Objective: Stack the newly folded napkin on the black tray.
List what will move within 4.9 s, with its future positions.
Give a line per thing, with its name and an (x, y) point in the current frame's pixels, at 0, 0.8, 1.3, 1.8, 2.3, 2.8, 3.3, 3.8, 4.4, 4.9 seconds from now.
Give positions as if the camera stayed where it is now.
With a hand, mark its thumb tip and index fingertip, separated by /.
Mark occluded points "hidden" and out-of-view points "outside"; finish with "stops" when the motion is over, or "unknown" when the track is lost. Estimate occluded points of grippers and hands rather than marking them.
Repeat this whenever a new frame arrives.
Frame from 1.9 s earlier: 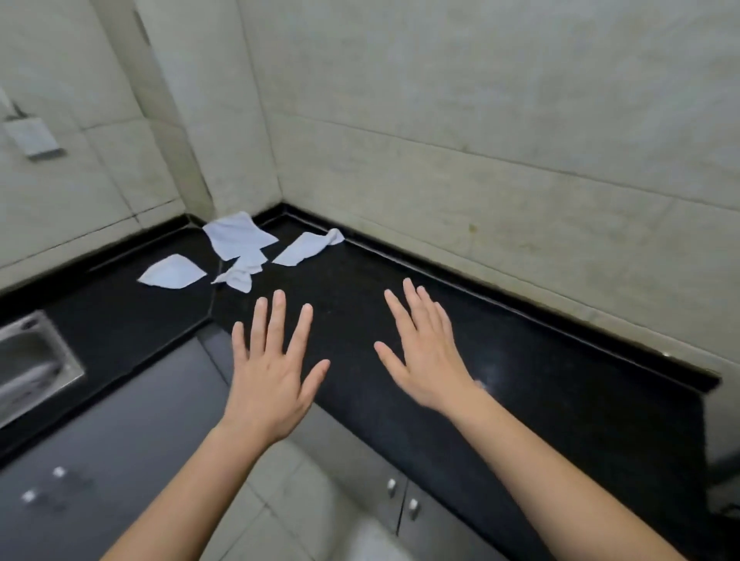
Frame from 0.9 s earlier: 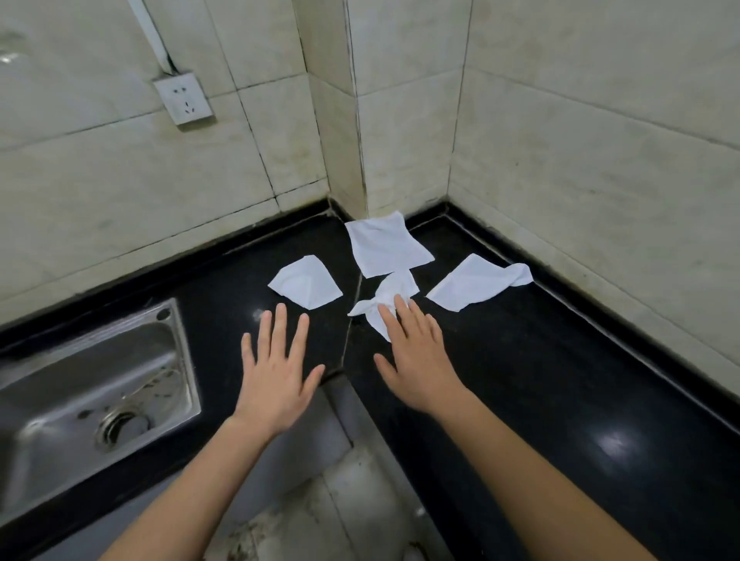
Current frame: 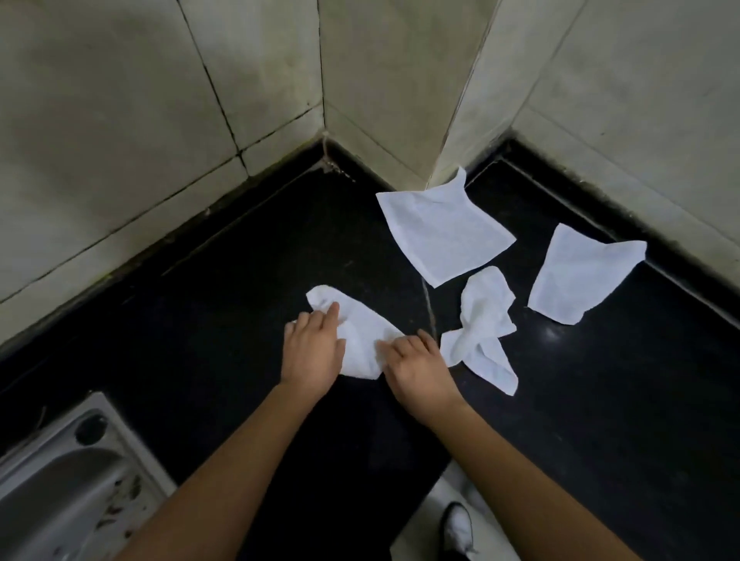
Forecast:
white cloth napkin: (354, 333) (375, 438) (310, 515) (315, 548) (328, 421) (345, 435) (350, 450) (330, 415) (319, 412) (318, 412)
left hand: (341, 338)/(334, 306) (291, 416)/(296, 399) (241, 450)/(252, 458) (209, 510)/(220, 526) (180, 396)/(176, 400) (294, 557)/(300, 543) outside/(314, 559) (250, 428)/(246, 419) (293, 426)/(275, 390) (301, 430)/(279, 393)
right hand: (395, 379)/(387, 355) (459, 412)/(459, 405) (455, 361)/(439, 347) (343, 512)/(334, 491) (437, 314)/(423, 310) (434, 453)/(421, 444) (446, 469)/(432, 456) (381, 353)/(379, 348) (340, 394)/(338, 357) (332, 405)/(337, 359)

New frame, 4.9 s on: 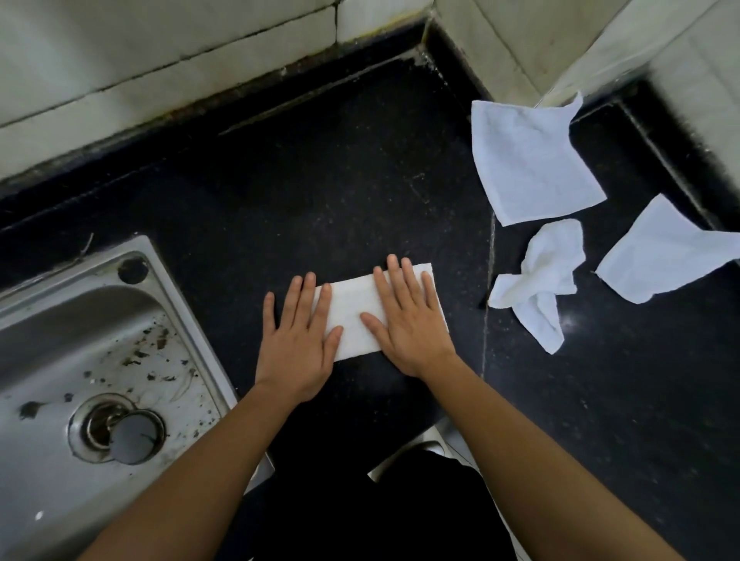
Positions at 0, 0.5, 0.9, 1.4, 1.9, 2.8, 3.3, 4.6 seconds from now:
white cloth napkin: (356, 315) (375, 311) (376, 306) (330, 323) (326, 323) (325, 326) (334, 344) outside
left hand: (337, 327)/(321, 286) (352, 324)/(329, 278) (386, 332)/(365, 280) (254, 307)/(269, 302) (284, 315)/(278, 296) (301, 320)/(282, 294) (322, 301)/(324, 257) outside
right hand: (372, 312)/(386, 270) (424, 303)/(449, 287) (424, 297)/(430, 285) (334, 316)/(333, 296) (359, 318)/(350, 296) (357, 319)/(374, 285) (368, 322)/(376, 310) outside

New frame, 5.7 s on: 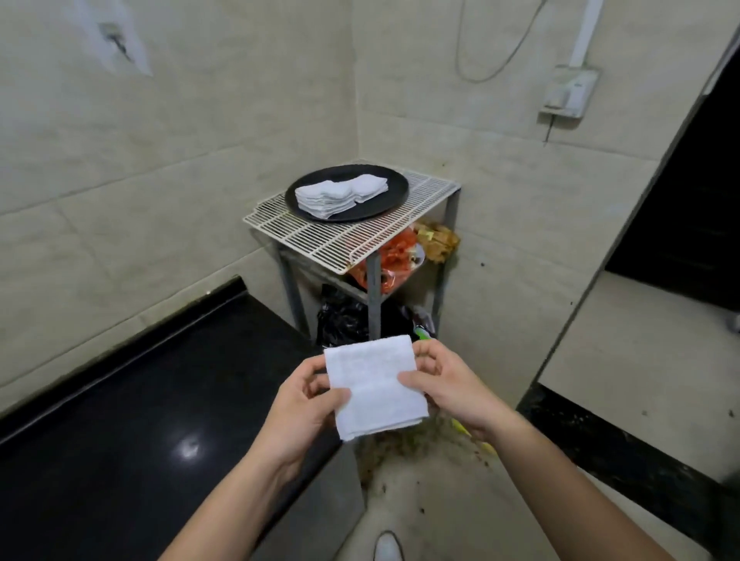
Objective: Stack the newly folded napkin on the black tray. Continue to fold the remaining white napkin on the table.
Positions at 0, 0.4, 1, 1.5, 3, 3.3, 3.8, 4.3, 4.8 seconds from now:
white cloth napkin: (375, 386) (400, 229) (370, 163) (364, 179) hidden hidden hidden hidden hidden
left hand: (348, 402)/(347, 368) (380, 233)/(377, 215) (359, 165)/(337, 157) (352, 179)/(336, 174) outside unknown
right hand: (402, 375)/(404, 360) (417, 224)/(418, 216) (387, 159)/(377, 153) (373, 171)/(367, 169) outside outside outside outside outside

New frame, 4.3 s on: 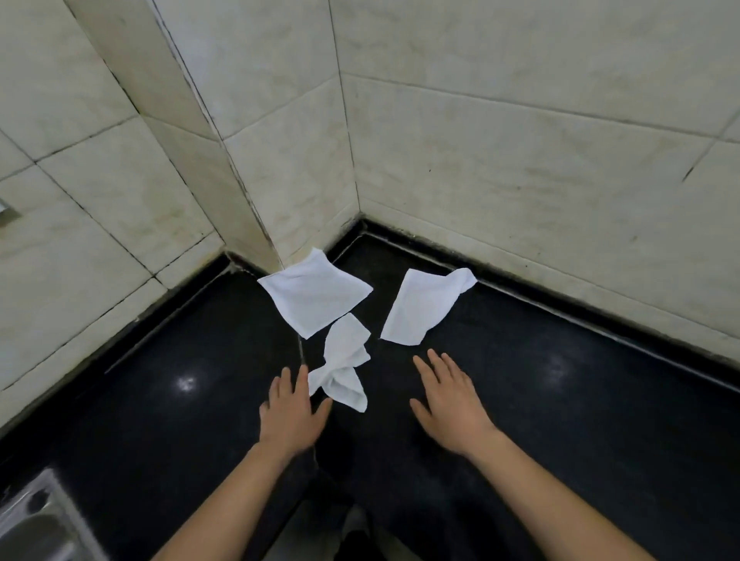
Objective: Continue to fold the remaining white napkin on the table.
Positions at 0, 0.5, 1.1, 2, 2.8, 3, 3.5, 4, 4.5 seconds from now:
white cloth napkin: (342, 362) (340, 357) (393, 331) (553, 375) (473, 480) (473, 480) (483, 460) (485, 452) (476, 443)
left hand: (329, 395)/(301, 363) (302, 383)/(303, 383) (348, 312)/(351, 306) (498, 307)/(494, 308) (398, 507)/(390, 497) (400, 509)/(392, 498) (433, 417)/(433, 414) (439, 398)/(438, 395) (458, 436)/(465, 408)
right hand: (412, 394)/(419, 351) (358, 383)/(349, 356) (436, 326)/(435, 319) (671, 378)/(664, 370) outside/(519, 552) outside (549, 479)/(551, 478) (554, 454)/(555, 451) (491, 443)/(507, 418)

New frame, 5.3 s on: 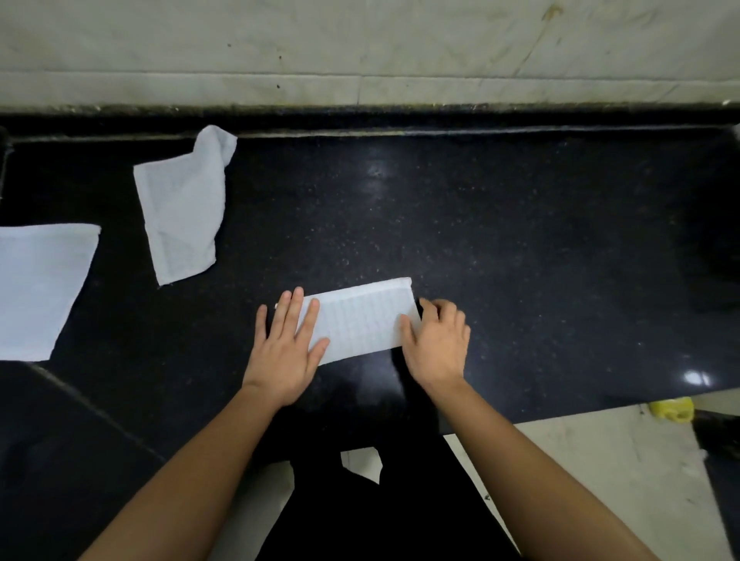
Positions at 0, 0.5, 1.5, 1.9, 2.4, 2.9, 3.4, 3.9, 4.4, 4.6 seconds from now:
white cloth napkin: (353, 322) (355, 322) (310, 326) (311, 334) (312, 333) (311, 363) (312, 363) (141, 285) hidden hidden
left hand: (321, 337)/(307, 301) (319, 333)/(305, 295) (239, 307)/(269, 313) (288, 331)/(284, 298) (298, 349)/(287, 309) (283, 363)/(261, 338) (291, 348)/(294, 346) (104, 186)/(173, 186) unknown
right hand: (407, 316)/(427, 300) (416, 312)/(422, 305) (286, 340)/(294, 325) (342, 332)/(340, 298) (325, 343)/(332, 295) (342, 343)/(344, 335) (341, 349)/(341, 336) (306, 192)/(290, 194) unknown

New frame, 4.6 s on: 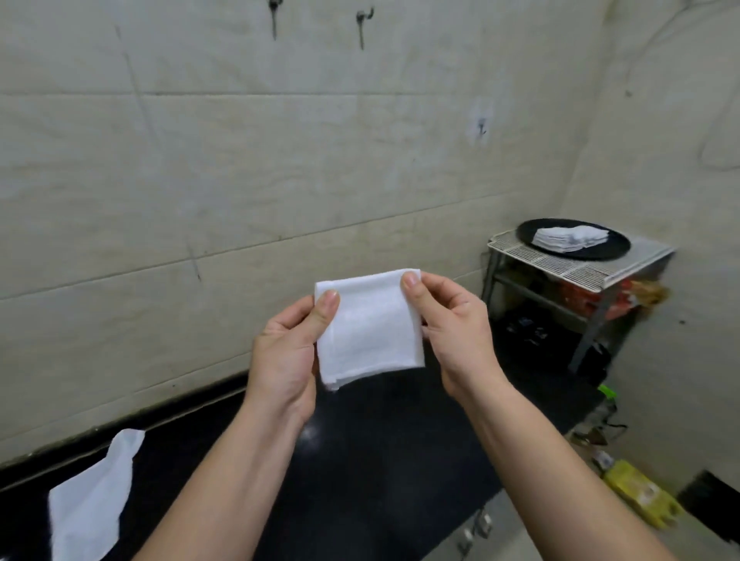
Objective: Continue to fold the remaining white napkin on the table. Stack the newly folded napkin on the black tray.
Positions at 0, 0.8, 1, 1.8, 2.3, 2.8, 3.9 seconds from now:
white cloth napkin: (369, 327) outside (718, 291) (639, 226) (605, 217) (602, 223) (622, 214)
left hand: (337, 298)/(343, 299) (693, 307)/(689, 312) (681, 275)/(681, 280) (612, 219)/(613, 225) (583, 223)/(564, 222) (578, 227)/(561, 224) (569, 217)/(542, 213)
right hand: (405, 280)/(398, 284) outside (735, 269)/(726, 275) (639, 219)/(633, 222) (601, 218)/(592, 216) (595, 223)/(588, 222) (586, 204)/(572, 195)

